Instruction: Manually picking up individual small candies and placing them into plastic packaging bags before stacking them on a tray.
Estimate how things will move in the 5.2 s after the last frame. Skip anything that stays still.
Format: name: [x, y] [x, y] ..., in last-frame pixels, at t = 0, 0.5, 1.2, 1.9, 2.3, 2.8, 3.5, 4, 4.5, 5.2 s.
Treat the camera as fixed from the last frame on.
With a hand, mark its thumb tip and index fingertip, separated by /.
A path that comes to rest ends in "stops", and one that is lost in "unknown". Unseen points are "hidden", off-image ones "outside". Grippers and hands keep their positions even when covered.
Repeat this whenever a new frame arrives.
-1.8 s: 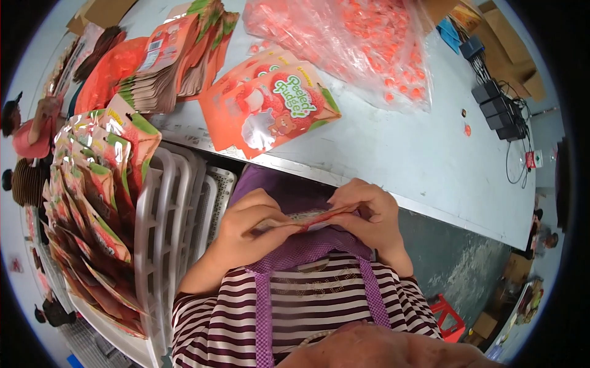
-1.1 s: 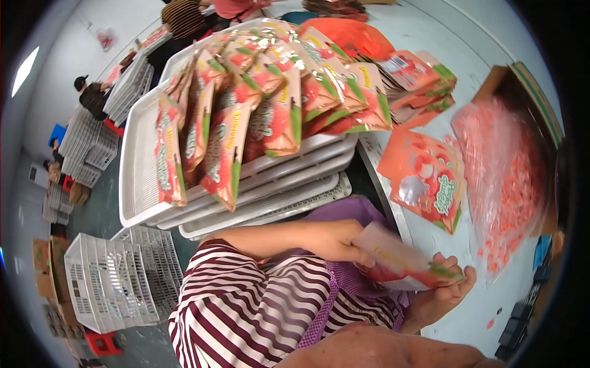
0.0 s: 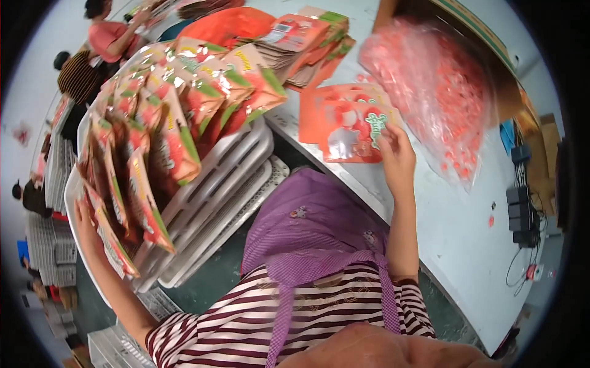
pink lychee candy pouch: [89, 210] [103, 203] hidden hidden hidden hidden hidden hidden hidden hidden
pink lychee candy pouch: [358, 131] [361, 137] [345, 165] [336, 168] [345, 174] [349, 165] [339, 161] stops
left hand: [79, 203]/[79, 197] [173, 299]/[165, 261] [351, 198]/[357, 171] [345, 200]/[351, 184] [337, 201]/[347, 190] [340, 195]/[362, 179] [352, 181]/[350, 174] [347, 173]/[352, 168] stops
right hand: [377, 139]/[384, 126] [380, 140]/[406, 119] [376, 179]/[377, 187] [352, 190]/[350, 197] [357, 206]/[362, 210] [367, 208]/[376, 180] [414, 182]/[422, 161] [414, 85]/[414, 74] [439, 112]/[442, 115] [438, 133]/[436, 124]

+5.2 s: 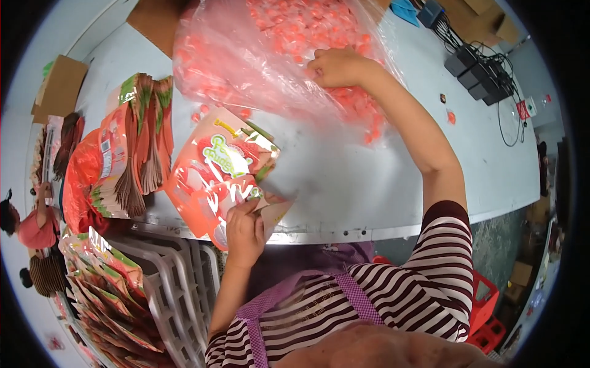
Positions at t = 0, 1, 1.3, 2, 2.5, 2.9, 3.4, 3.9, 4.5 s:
large clear plastic bag of candies: [277, 57] [300, 99] stops
right hand: [318, 83]/[310, 73] [380, 185]/[383, 166] [386, 189]/[384, 171] [366, 196]/[360, 174] [330, 197]/[343, 167] [301, 199]/[307, 177] [356, 209]/[367, 193] [323, 205]/[329, 186] [339, 197]/[344, 180]

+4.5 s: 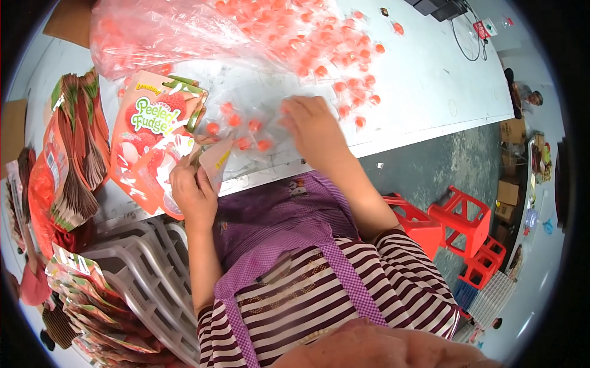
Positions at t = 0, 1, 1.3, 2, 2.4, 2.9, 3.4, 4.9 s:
right hand: [285, 123]/[284, 103] [285, 122]/[280, 102] [304, 92]/[298, 73] [322, 114]/[331, 90] [294, 133]/[299, 109] [327, 123]/[334, 110] [342, 94]/[358, 77] [258, 146]/[249, 106]

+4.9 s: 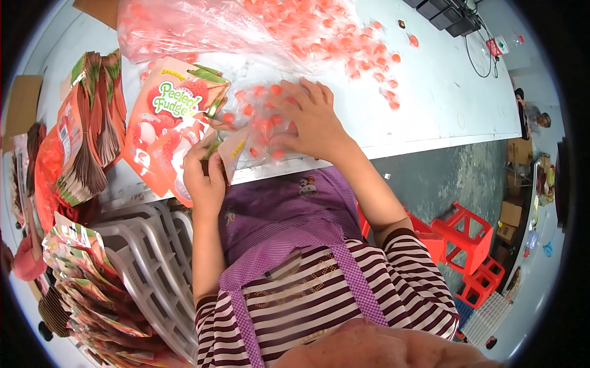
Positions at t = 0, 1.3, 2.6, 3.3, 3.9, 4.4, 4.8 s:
pink lychee candy pouch: [196, 156] [198, 156] [196, 155] [193, 165] [196, 183] [177, 181] [165, 175]
handful of wrapped red candies: [265, 120] [249, 118] [236, 127] [208, 155] [203, 162] [176, 173] [164, 179]
handful of wrapped red candies: hidden hidden hidden [245, 109] [245, 109] [256, 119] [258, 111]
left hand: [214, 153]/[209, 151] [235, 150]/[232, 145] [227, 141]/[225, 137] [205, 158]/[201, 159] [194, 192]/[188, 190] [169, 197]/[159, 194] [179, 196]/[167, 200]
right hand: [275, 141]/[270, 101] [235, 128]/[248, 130] [222, 110]/[225, 110] [217, 192]/[204, 142] [248, 242]/[223, 179] [260, 151]/[246, 97] [257, 127]/[254, 105]

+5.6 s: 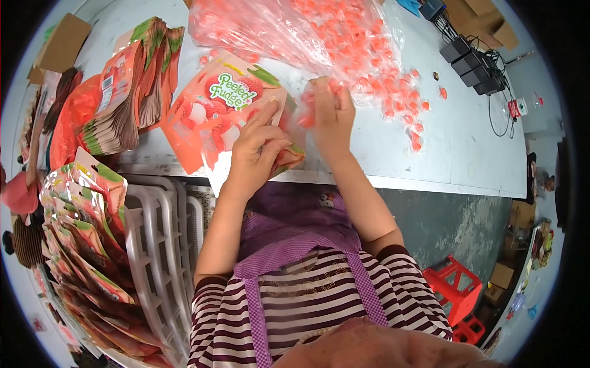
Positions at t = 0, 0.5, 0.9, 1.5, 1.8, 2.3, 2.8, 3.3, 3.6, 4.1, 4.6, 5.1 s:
pink lychee candy pouch: [256, 138] [253, 139] [255, 141] [243, 142] [215, 143] [242, 141] [249, 146] [241, 155] [249, 179] [260, 207] [276, 197] [262, 187]
handful of wrapped red candies: [315, 101] [298, 119] [288, 123] [245, 128] [215, 133] [246, 129] hidden hidden hidden hidden hidden hidden
left hand: [280, 143]/[283, 139] [280, 137]/[282, 133] [278, 137]/[279, 138] [245, 140]/[240, 138] [194, 146]/[186, 145] [238, 144]/[237, 142] [270, 141]/[270, 138] [253, 142]/[250, 139] [257, 165]/[256, 166] [261, 196]/[262, 197] [275, 232]/[256, 164] [257, 211]/[250, 184]
right hand: [319, 85]/[312, 85] [314, 100]/[303, 98] [299, 102]/[286, 96] [264, 175]/[260, 129] [274, 136]/[284, 94] [298, 124]/[300, 117] [282, 105]/[285, 108] [260, 125]/[258, 117] [255, 212]/[252, 170] [287, 204]/[270, 200] [290, 223]/[277, 198] [287, 207]/[287, 196]

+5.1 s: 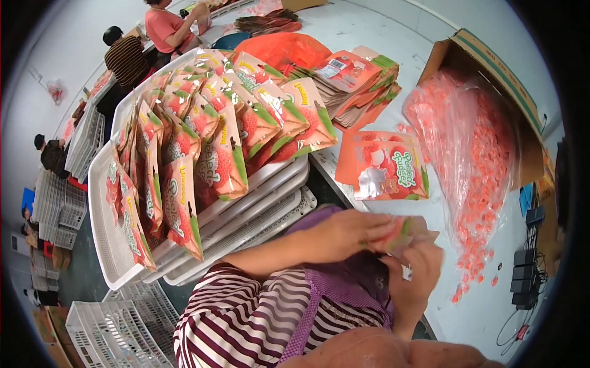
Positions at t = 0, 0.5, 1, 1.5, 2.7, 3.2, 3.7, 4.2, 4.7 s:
pink lychee candy pouch: [392, 235] [386, 242] [365, 246] [365, 252] [354, 257] [351, 263] [60, 193] [109, 209] [126, 206]
left hand: [366, 245]/[390, 226] [354, 242]/[363, 235] [340, 233]/[346, 223] [353, 250]/[355, 241] [342, 256]/[350, 243] [319, 269]/[338, 257] [63, 215]/[58, 202] [119, 224]/[98, 208] [369, 224]/[381, 197]
right hand: [391, 258]/[404, 251] [403, 254]/[408, 254] [400, 259]/[405, 258] [376, 261]/[387, 257] [382, 265]/[389, 261] [401, 268]/[403, 265] [369, 263]/[371, 256] [362, 253]/[360, 253] [384, 244]/[383, 242]

